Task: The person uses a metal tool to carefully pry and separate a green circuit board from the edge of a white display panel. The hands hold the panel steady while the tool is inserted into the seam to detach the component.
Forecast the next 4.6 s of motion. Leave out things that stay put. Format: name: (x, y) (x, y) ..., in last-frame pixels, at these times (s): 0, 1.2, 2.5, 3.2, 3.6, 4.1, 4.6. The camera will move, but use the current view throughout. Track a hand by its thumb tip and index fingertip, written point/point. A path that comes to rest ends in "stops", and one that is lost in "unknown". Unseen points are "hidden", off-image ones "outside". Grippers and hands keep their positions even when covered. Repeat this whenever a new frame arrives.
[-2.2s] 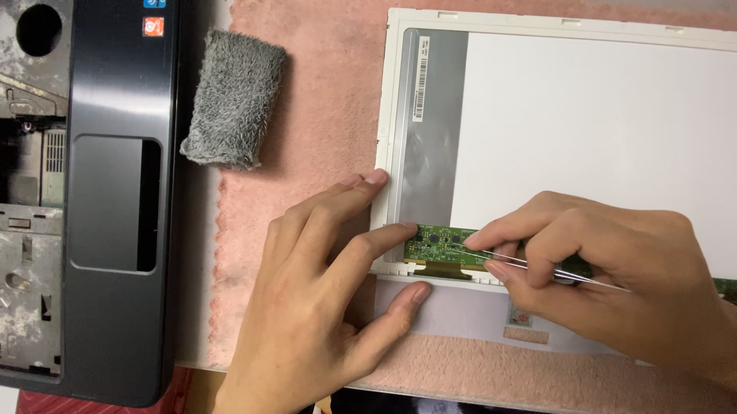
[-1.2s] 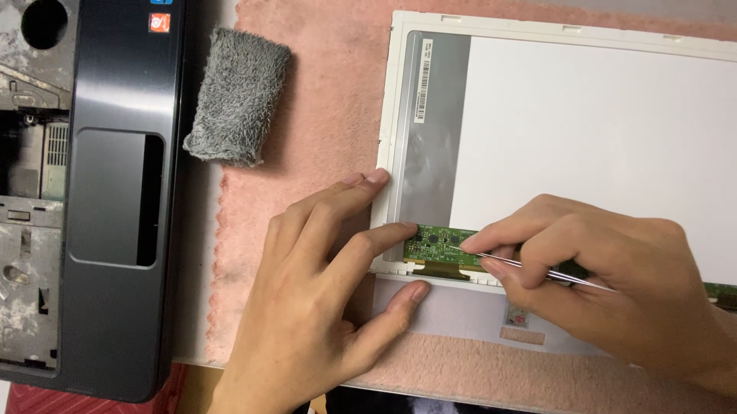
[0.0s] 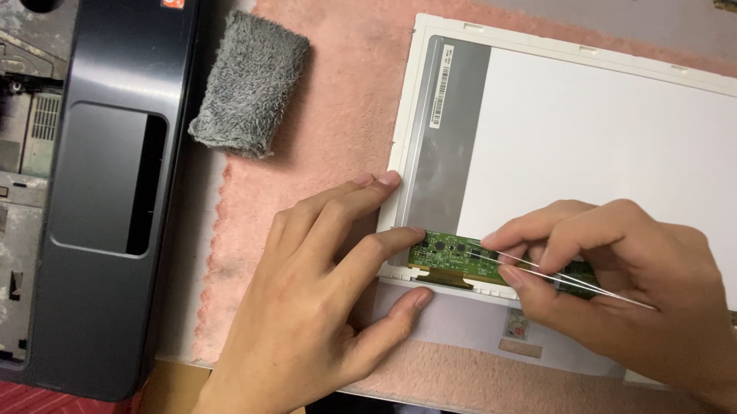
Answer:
metal tweezers: (561, 279) (544, 269) (552, 294) stops
right hand: (511, 284)/(547, 272) (495, 264)/(535, 271) (505, 285)/(541, 299) stops

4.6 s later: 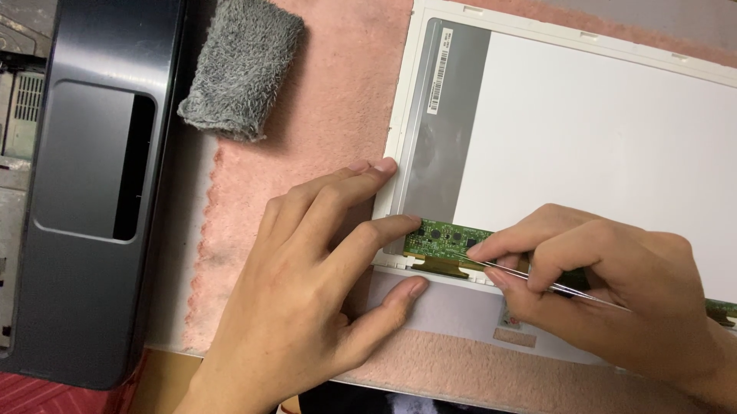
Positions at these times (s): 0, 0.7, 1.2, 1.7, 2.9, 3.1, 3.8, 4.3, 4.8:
right hand: (496, 277)/(538, 284) (493, 282)/(531, 288) (496, 275)/(533, 292) (494, 281)/(531, 288) (498, 277)/(528, 289) (497, 276)/(526, 294) (493, 282)/(525, 292) (494, 278)/(523, 293) (492, 286)/(519, 290)

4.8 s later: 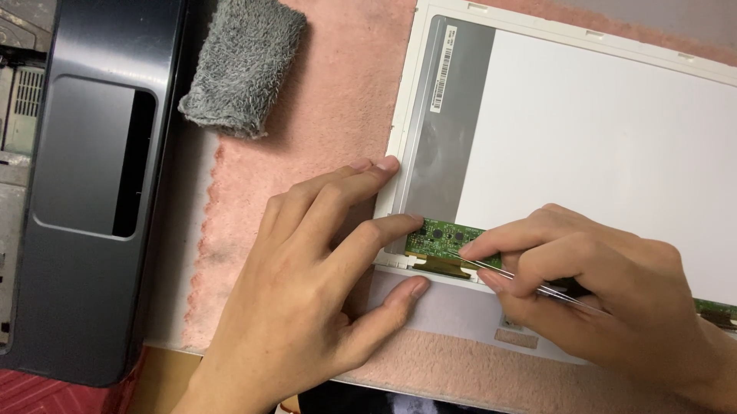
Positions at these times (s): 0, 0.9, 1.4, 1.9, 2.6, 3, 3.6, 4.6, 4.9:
right hand: (494, 287)/(521, 291) (487, 284)/(526, 283) (490, 272)/(527, 282) (486, 280)/(523, 280) (481, 285)/(518, 279) (486, 272)/(517, 278) (483, 279)/(518, 270) (485, 275)/(522, 264) (498, 275)/(524, 269)

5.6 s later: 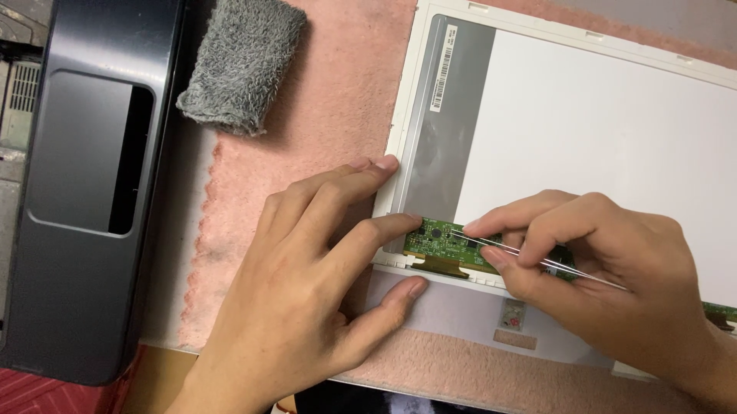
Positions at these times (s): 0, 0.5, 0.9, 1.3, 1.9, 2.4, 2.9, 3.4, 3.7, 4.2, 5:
metal tweezers: (539, 260) (539, 262) (532, 257) (535, 260) (524, 255) (526, 260) (521, 260) (525, 268) (534, 276) (527, 280) (527, 281)
right hand: (494, 263)/(524, 260) (491, 265)/(519, 258) (495, 258)/(515, 264) (490, 264)/(518, 263) (493, 251)/(511, 267) (486, 262)/(509, 267) (488, 253)/(507, 276) (479, 261)/(501, 280) (484, 278)/(514, 276) (484, 277)/(518, 289) (483, 275)/(514, 302)

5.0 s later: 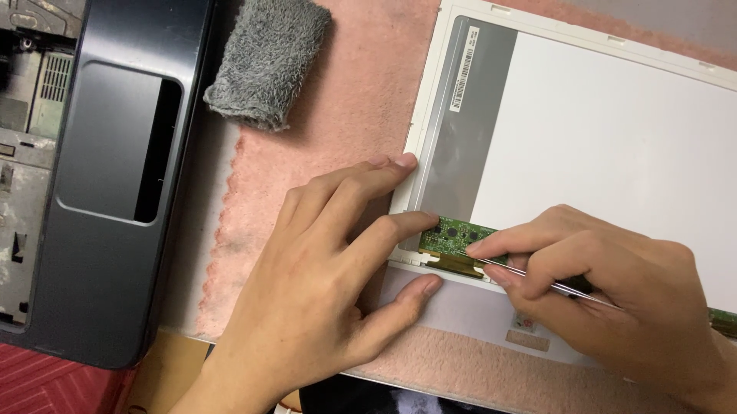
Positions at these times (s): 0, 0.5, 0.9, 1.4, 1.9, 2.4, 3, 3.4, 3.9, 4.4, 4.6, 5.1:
metal tweezers: (545, 282) (542, 283) (540, 283) (541, 287) (527, 285) (524, 284) (520, 283) (520, 282) (518, 279) (514, 277) (523, 277) (533, 272)
left hand: (436, 281)/(429, 223) (436, 278)/(430, 220) (437, 280)/(430, 222) (433, 281)/(425, 220) (417, 285)/(416, 227) (413, 286)/(411, 238) (422, 278)/(404, 260) stops
right hand: (500, 275)/(531, 302) (501, 280)/(527, 294) (498, 281)/(525, 296) (494, 286)/(521, 296) (481, 278)/(510, 286) (480, 280)/(502, 291) (480, 277)/(504, 291) (480, 280)/(507, 291) (481, 276)/(508, 294) (480, 275)/(510, 295) (483, 271)/(510, 285) (488, 264)/(519, 278)

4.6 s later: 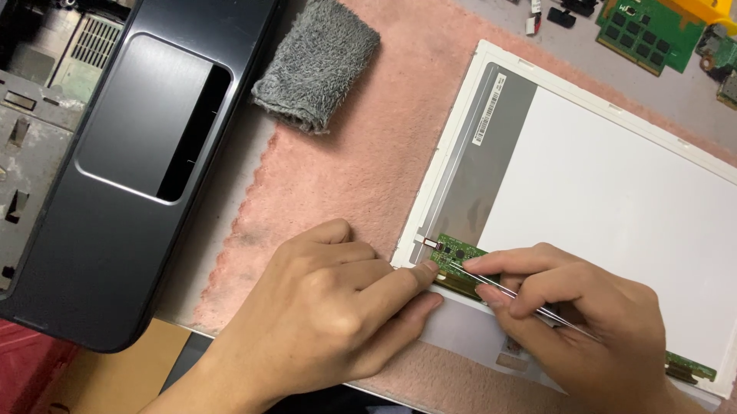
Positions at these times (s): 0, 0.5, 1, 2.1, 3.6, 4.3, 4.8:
right hand: (489, 294)/(514, 309) (494, 288)/(522, 304) (490, 290)/(517, 308) (489, 287)/(507, 305) (497, 292)/(515, 294) (488, 288)/(507, 294) (486, 291)/(508, 294)

